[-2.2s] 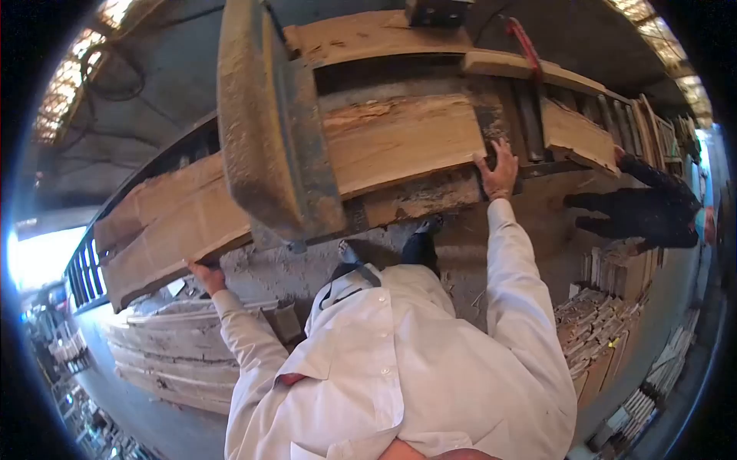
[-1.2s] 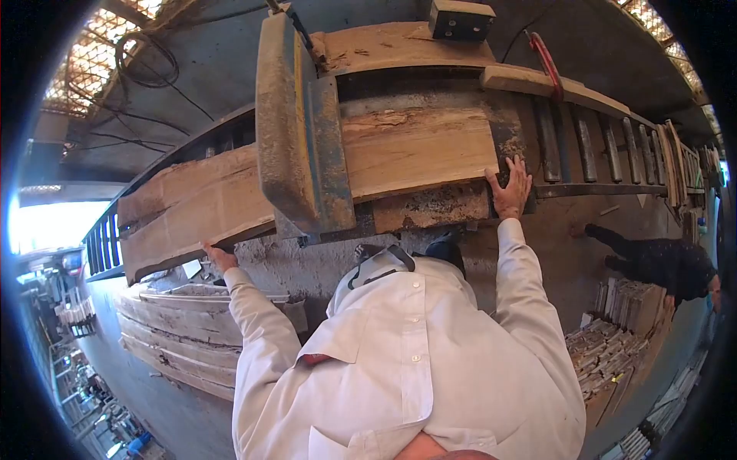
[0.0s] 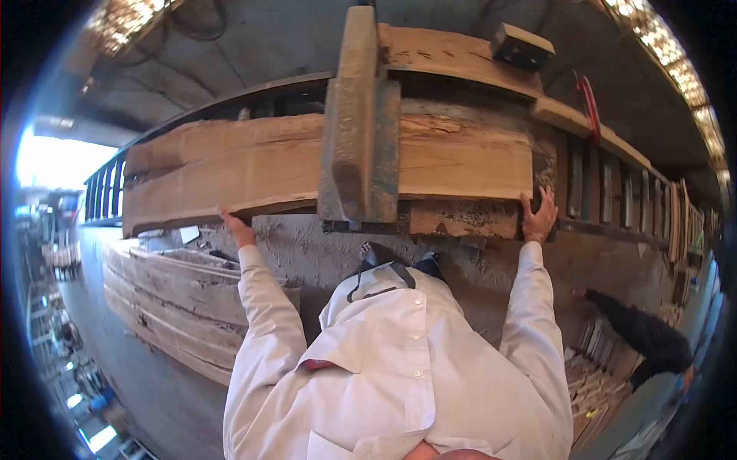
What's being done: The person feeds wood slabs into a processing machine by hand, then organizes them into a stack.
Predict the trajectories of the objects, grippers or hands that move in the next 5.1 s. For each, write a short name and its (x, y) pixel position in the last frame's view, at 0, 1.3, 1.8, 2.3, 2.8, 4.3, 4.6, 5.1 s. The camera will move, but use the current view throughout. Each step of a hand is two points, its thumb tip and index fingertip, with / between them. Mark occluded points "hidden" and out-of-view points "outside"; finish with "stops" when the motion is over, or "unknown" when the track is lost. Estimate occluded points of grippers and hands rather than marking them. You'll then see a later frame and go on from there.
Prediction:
long split live-edge wood slab: (317, 164) (291, 163) (213, 179) (211, 171) (293, 158) (324, 157) (314, 168) (307, 167)
short cut wood board: hidden (468, 187) (546, 209) (628, 213) (628, 213) hidden hidden hidden
left hand: (248, 216)/(223, 206) (248, 207)/(234, 198) (224, 198)/(229, 203) (229, 213)/(226, 207) (284, 226)/(281, 216) (260, 209)/(264, 209) stops
right hand: (523, 195)/(542, 187) (476, 224)/(464, 216) (545, 225)/(540, 219) (573, 210)/(576, 204) (531, 203)/(549, 198) (527, 192)/(537, 187) stops

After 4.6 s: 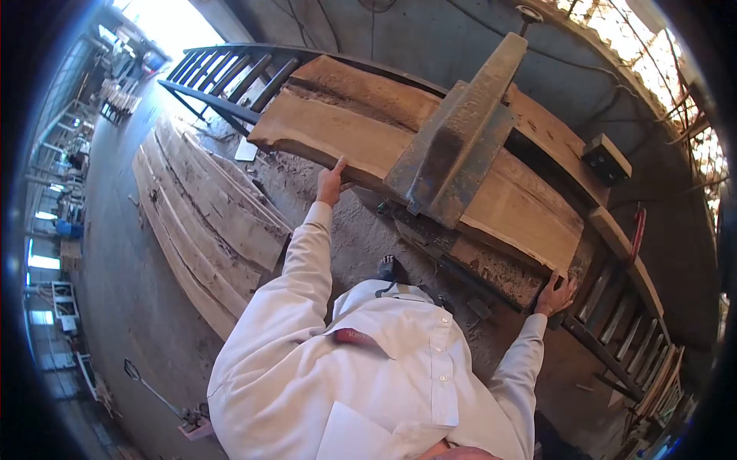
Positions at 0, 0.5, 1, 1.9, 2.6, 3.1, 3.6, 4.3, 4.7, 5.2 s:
long split live-edge wood slab: (409, 155) (403, 152) (401, 148) (458, 170) (412, 161) (410, 159) (413, 159) (462, 183) (470, 174) (450, 168)
left hand: (344, 158)/(346, 162) (344, 157)/(343, 164) (342, 157)/(341, 162) (356, 165)/(362, 171) (358, 166)/(357, 172) (358, 168)/(357, 172) (314, 155)/(289, 150) (312, 147)/(312, 149) (313, 146)/(310, 149) (318, 163)/(305, 149)
right hand: (556, 270)/(567, 274) (555, 270)/(566, 273) (555, 271)/(566, 272) (566, 280)/(574, 283) (566, 278)/(576, 285) (566, 277)/(577, 284) (565, 277)/(576, 283) (566, 281)/(577, 286) (568, 281)/(579, 288) (566, 275)/(573, 280)

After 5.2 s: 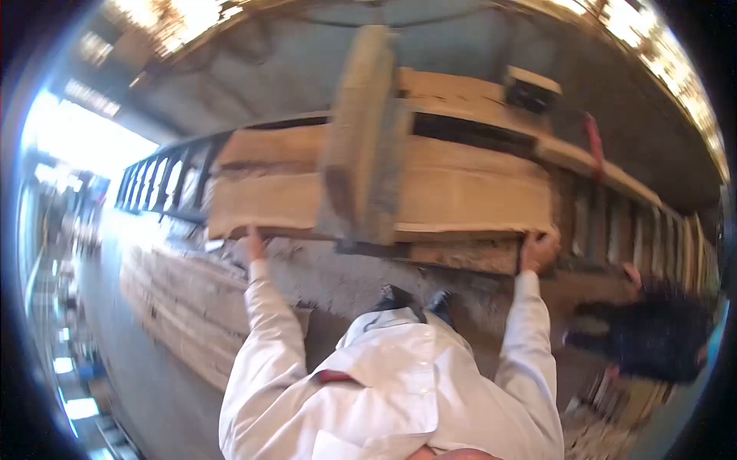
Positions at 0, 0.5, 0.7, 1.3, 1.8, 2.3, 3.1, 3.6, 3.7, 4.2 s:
long split live-edge wood slab: (374, 184) (379, 188) (383, 183) (390, 189) (367, 185) (350, 184) (339, 186) (346, 182) (343, 182) (338, 190)
left hand: (265, 232)/(250, 225) (255, 225)/(254, 225) (252, 220)/(257, 225) (255, 220)/(258, 224) (252, 220)/(252, 230) (253, 221)/(248, 234) (251, 222)/(250, 233) (271, 213)/(263, 239) stops

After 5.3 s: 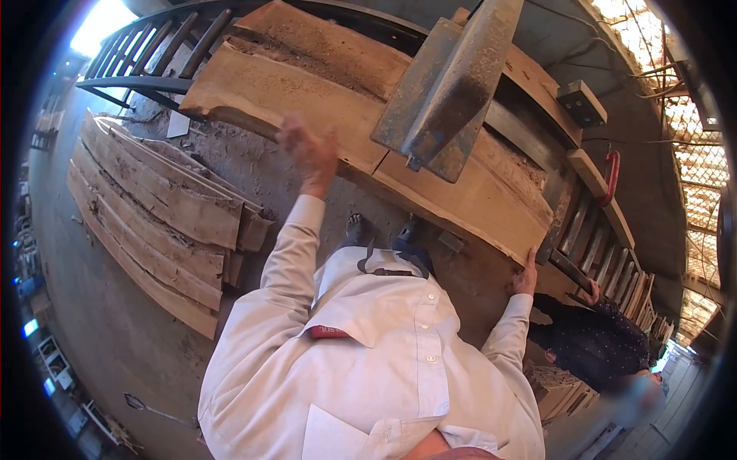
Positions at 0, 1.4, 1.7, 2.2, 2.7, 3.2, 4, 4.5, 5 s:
long split live-edge wood slab: (302, 86) (302, 75) (293, 75) (281, 69) (288, 67) (298, 73) (348, 115) (406, 150) (459, 164)
wide cut wood board with bark sliver: (478, 198) (531, 212) (548, 232) (554, 245) (551, 231) (562, 239) (652, 363) stops
left hand: (332, 126)/(294, 114) (376, 138)/(364, 118) (373, 150)/(364, 128) (361, 149)/(355, 137) (364, 151)/(359, 139) (286, 134)/(280, 138) (329, 161)/(325, 164) (320, 183)/(325, 191) (369, 193)/(371, 198)
right hand: (534, 250)/(525, 249) (573, 288)/(566, 281) (588, 294)/(585, 286) (599, 281)/(595, 279) (586, 261)/(584, 263) (580, 283)/(582, 285) (472, 214)/(469, 206) (491, 224)/(487, 225) (541, 236)/(534, 235)

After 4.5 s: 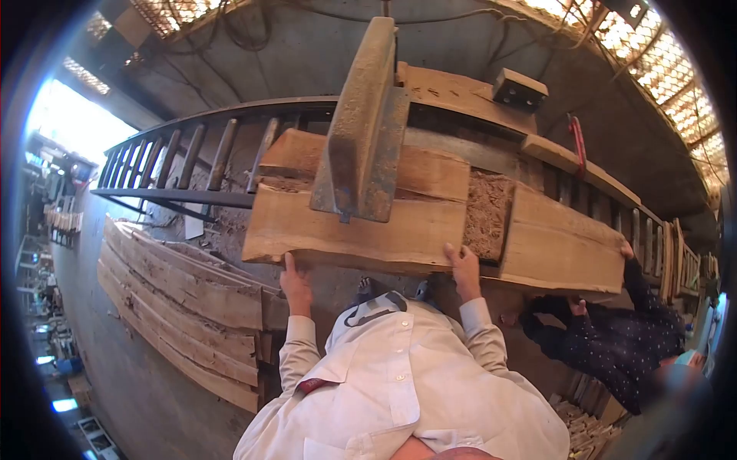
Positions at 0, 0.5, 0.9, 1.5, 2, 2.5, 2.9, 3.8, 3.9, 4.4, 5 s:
long split live-edge wood slab: (363, 207) (411, 202) (429, 193) (438, 190) (442, 190) (436, 189) (440, 188) (446, 183) stops
left hand: (290, 252)/(299, 258) (329, 251)/(335, 255) (356, 239)/(358, 242) (369, 227)/(370, 232) (394, 243)/(389, 259) (413, 233)/(415, 240) (414, 232)/(414, 241) (390, 324)/(386, 333) (381, 343)/(376, 349) unknown
right hand: (449, 245)/(452, 248) (509, 237)/(506, 239) (522, 235)/(518, 237) (528, 230)/(527, 237) (534, 233)/(546, 220) (520, 242)/(543, 216) (521, 239)/(544, 217) (506, 218)/(519, 206) (507, 218)/(519, 207) (514, 221)/(518, 214) (517, 220)/(528, 208)

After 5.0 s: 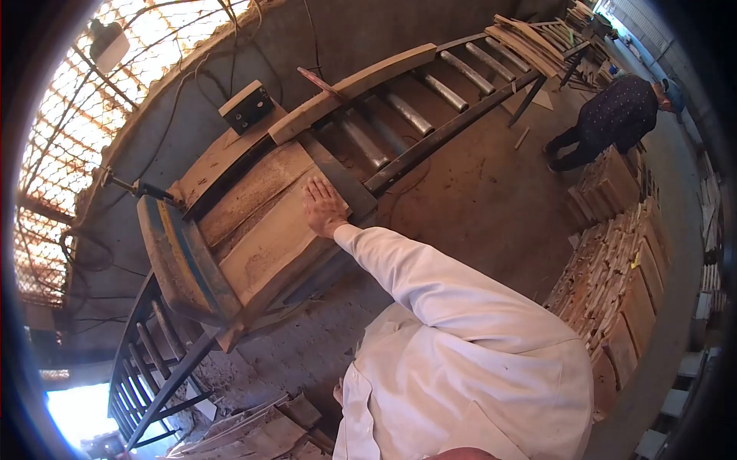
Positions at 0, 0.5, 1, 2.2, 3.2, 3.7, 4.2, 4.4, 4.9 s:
long split live-edge wood slab: (263, 224) (263, 224) (263, 224) (263, 224) (263, 224) (263, 224) (264, 233) (277, 232) (266, 237)
right hand: (306, 204)/(307, 184) (305, 205)/(306, 186) (304, 204)/(306, 186) (419, 149)/(417, 151) (405, 154)/(402, 158) (387, 215)/(385, 219) (331, 204)/(337, 193) (327, 204)/(333, 188) (314, 214)/(319, 198)

